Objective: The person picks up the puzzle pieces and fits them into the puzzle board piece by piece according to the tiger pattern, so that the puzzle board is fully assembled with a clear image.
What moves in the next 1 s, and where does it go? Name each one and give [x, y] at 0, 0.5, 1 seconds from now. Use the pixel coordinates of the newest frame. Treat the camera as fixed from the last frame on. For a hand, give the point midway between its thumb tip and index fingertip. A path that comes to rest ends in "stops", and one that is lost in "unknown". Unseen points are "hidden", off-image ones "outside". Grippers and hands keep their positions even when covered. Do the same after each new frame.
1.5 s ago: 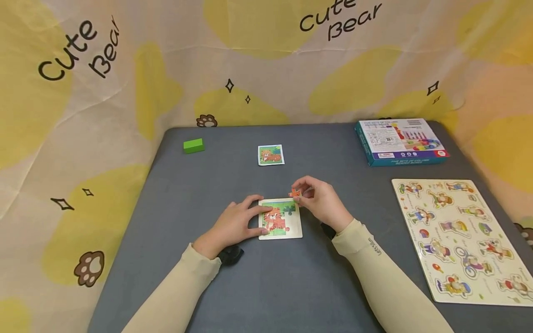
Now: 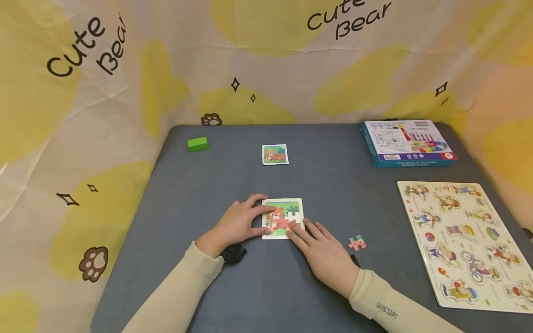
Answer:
orange and green jigsaw piece: [357, 243] [353, 243] [305, 210]
right hand: [293, 242] [347, 246] [306, 213]

